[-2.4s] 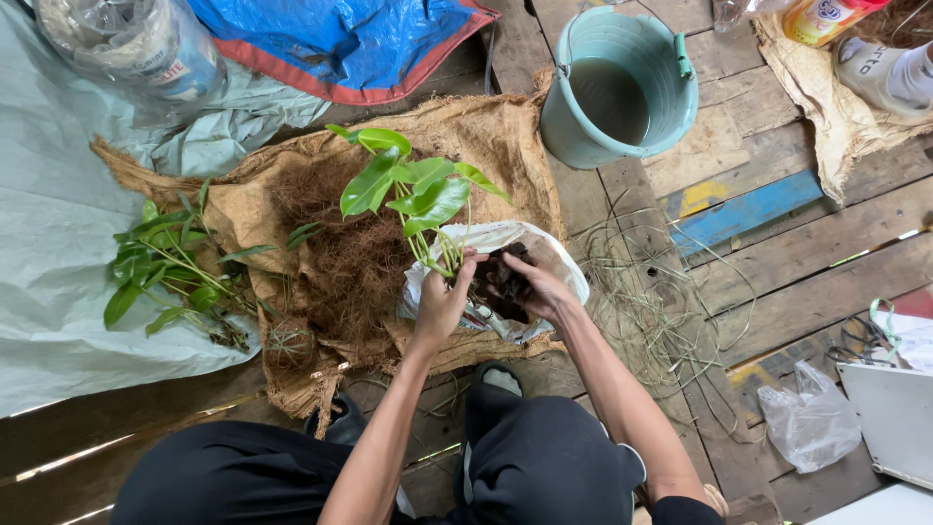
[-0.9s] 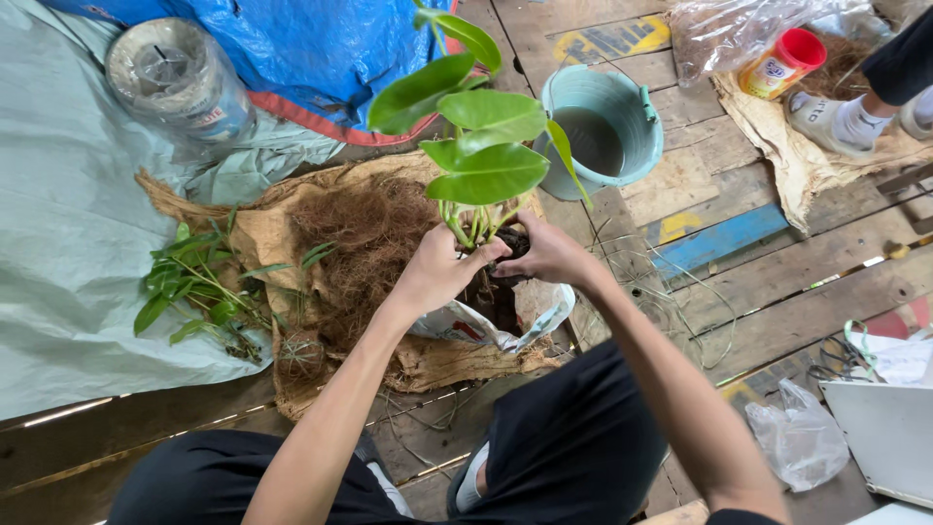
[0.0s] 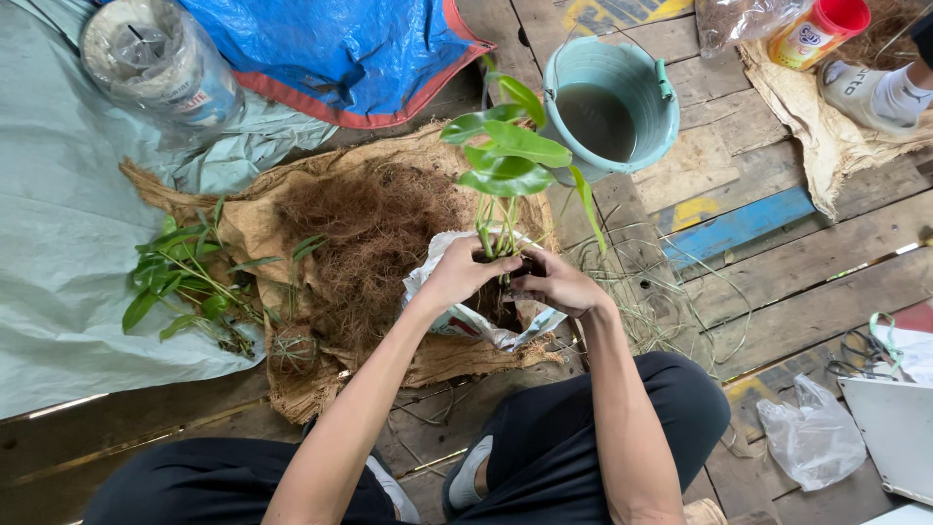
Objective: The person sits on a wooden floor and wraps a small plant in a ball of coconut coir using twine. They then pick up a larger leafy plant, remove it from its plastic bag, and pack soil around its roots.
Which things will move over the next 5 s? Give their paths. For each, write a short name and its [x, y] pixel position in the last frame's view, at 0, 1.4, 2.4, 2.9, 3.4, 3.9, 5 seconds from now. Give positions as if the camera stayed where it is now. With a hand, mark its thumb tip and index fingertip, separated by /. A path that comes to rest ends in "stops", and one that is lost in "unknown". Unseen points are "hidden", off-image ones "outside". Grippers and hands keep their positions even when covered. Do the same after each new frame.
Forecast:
leafy green plant with soil root ball: [504, 182] [501, 168] [488, 178] [471, 178] [473, 164] [471, 153] [468, 156]
left hand: [519, 263]/[518, 256] [517, 237]/[512, 239] [488, 229]/[513, 216] [484, 235]/[500, 233] [476, 227]/[494, 231] [473, 230]/[492, 233] [467, 228]/[488, 229]
right hand: [517, 285]/[503, 253] [510, 269]/[500, 250] [499, 274]/[500, 244] [494, 272]/[501, 235] [496, 264]/[503, 221] [485, 262]/[544, 201] [509, 254]/[508, 223]

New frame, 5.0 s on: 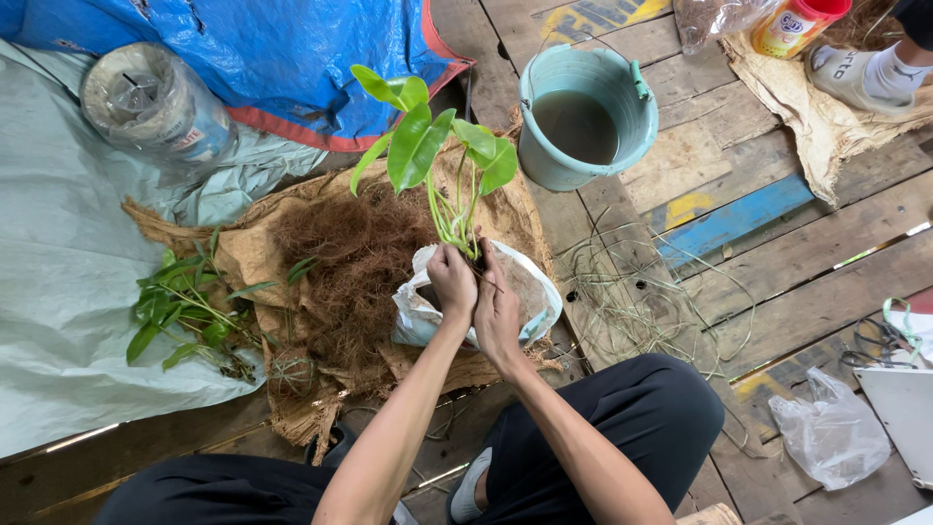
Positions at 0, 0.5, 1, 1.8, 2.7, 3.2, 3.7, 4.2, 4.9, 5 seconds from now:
leafy green plant with soil root ball: [445, 175] [430, 180] [412, 202] [394, 226] [403, 214] [402, 214] [392, 208] [365, 216] stops
small lump of dark soil: hidden hidden hidden hidden [493, 267] [493, 258] [491, 255] [422, 285] hidden hidden
left hand: [450, 244]/[470, 245] [443, 248]/[461, 258] [418, 258]/[445, 268] [399, 286]/[422, 286] [414, 276]/[443, 283] [408, 275]/[438, 284] [403, 272]/[432, 278] [388, 285]/[408, 281] [380, 296]/[416, 277] [383, 296]/[422, 277]
right hand: [488, 269]/[486, 237] [508, 267]/[488, 245] [486, 282]/[480, 280] [451, 285]/[454, 256] [481, 289]/[489, 259] [485, 277]/[490, 250] [480, 276]/[485, 249] [432, 310]/[425, 266] [443, 339]/[427, 279] [443, 328]/[430, 277]

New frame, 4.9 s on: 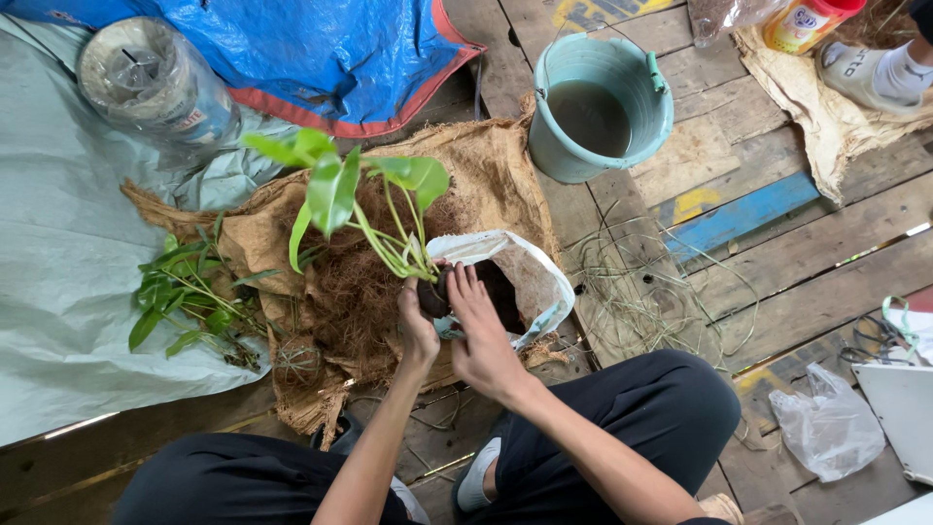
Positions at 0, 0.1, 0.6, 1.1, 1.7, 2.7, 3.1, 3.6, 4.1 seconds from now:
leafy green plant with soil root ball: [382, 211] [385, 214] [411, 221] [404, 221] [431, 225] [425, 213] [403, 214] [402, 239] [411, 243]
left hand: [402, 290]/[436, 271] [405, 291]/[441, 272] [421, 286]/[448, 278] [429, 284]/[455, 281] [431, 285]/[456, 284] [428, 285]/[449, 282] [418, 280]/[441, 274] [429, 292]/[445, 275] [424, 296]/[433, 274]
right hand: [465, 335]/[451, 274] [466, 324]/[455, 272] [467, 295]/[471, 261] [471, 292]/[484, 254] [453, 342]/[464, 303] [438, 342]/[450, 301] [453, 337]/[471, 282] [455, 342]/[461, 280] [469, 323]/[460, 280]

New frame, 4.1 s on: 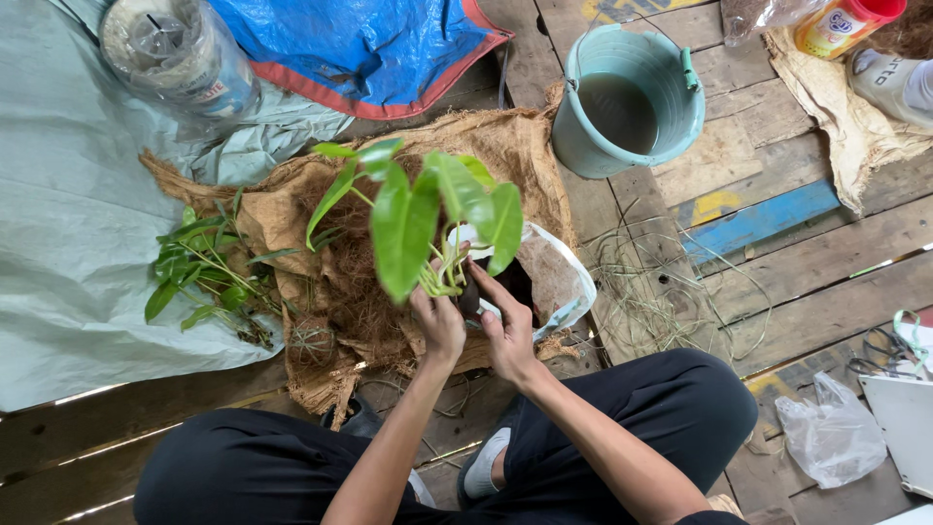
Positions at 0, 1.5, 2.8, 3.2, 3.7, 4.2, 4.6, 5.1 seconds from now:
leafy green plant with soil root ball: [430, 226] [446, 184] [378, 198] [384, 195] [388, 195] [386, 191] stops
left hand: [440, 281]/[449, 259] [439, 262]/[466, 250] [413, 269]/[448, 258] [417, 266]/[451, 258] [423, 264]/[454, 258] [421, 264]/[455, 257] [413, 262]/[456, 256] [409, 262]/[451, 256]
right hand: [488, 311]/[479, 267] [477, 283]/[475, 260] [494, 280]/[511, 273] [495, 269]/[504, 275] [498, 293]/[513, 280] [498, 285]/[515, 271] [507, 266]/[506, 263] [517, 257]/[511, 256]

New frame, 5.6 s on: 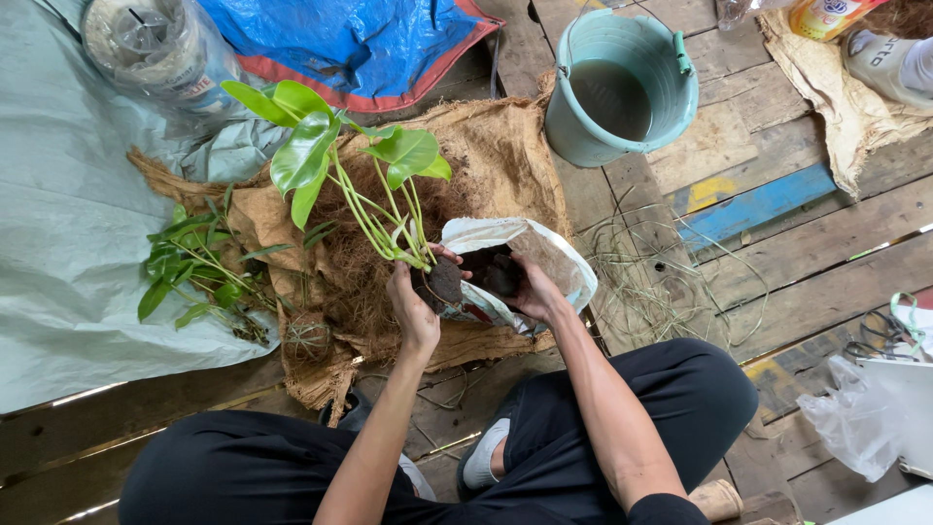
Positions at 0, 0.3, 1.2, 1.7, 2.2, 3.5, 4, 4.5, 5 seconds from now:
leafy green plant with soil root ball: [367, 185] [369, 184] [373, 158] [358, 183] [357, 185] [361, 182] [366, 172] [354, 169] [396, 204]
large clump of dark soil: [501, 274] [502, 274] [500, 269] [514, 269] [506, 259] [506, 267] [508, 271] [499, 262] [487, 253]
left hand: [397, 258]/[439, 252] [398, 259]/[440, 253] [408, 242]/[443, 241] [399, 258]/[430, 258] [396, 261]/[430, 259] [400, 259]/[433, 258] [387, 253]/[436, 247] [456, 252]/[445, 234] [485, 256]/[468, 235]
right hand: [517, 253]/[501, 256] [510, 254]/[501, 260] [514, 248]/[503, 245] [506, 264]/[505, 255] [501, 272]/[497, 254] [504, 272]/[493, 264] [510, 263]/[496, 264] [525, 247]/[498, 240] [511, 264]/[498, 239]

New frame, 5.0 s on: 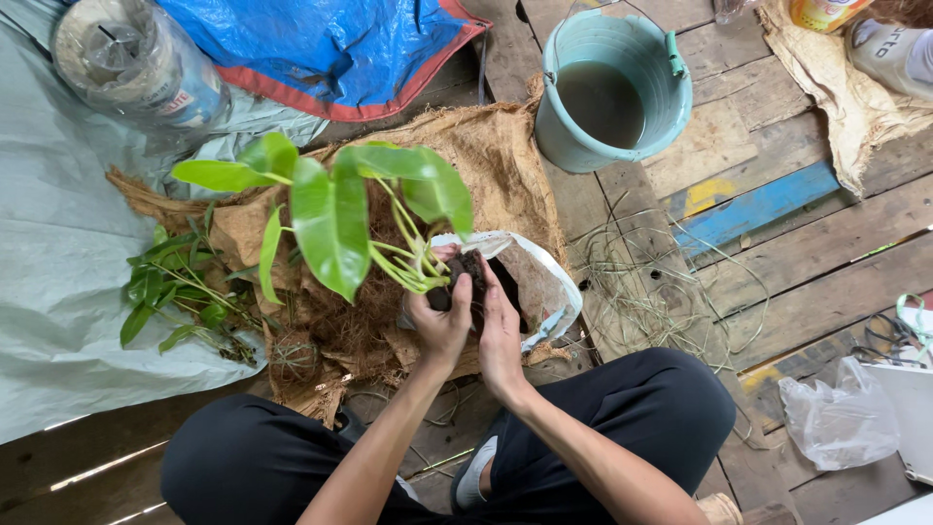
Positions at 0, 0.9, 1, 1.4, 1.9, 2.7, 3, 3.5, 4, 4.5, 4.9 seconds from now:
leafy green plant with soil root ball: [372, 226] [371, 184] [379, 183] [449, 207] [452, 199] [503, 185] [495, 198] [484, 228] [586, 181] [490, 213] [497, 194]
large clump of dark soil: [469, 274] [484, 278] [485, 280] [509, 279] [509, 274] hidden hidden hidden hidden hidden hidden
left hand: [467, 278]/[450, 256] [463, 261]/[454, 251] [469, 267]/[459, 255] [504, 272]/[484, 250] [505, 273]/[490, 247] [527, 283]/[512, 254] [535, 273]/[520, 258] [535, 270]/[522, 253] [447, 263]/[464, 238] [456, 259]/[485, 250] [463, 260]/[482, 255]
right hand: [494, 286]/[481, 257] [515, 270]/[515, 263] [518, 265]/[510, 253] [529, 253]/[487, 246] [529, 252]/[487, 248] [518, 260]/[491, 255] [523, 257]/[500, 248] [527, 262]/[499, 257] [537, 257]/[499, 245] [523, 257]/[504, 242] [464, 284]/[483, 243]

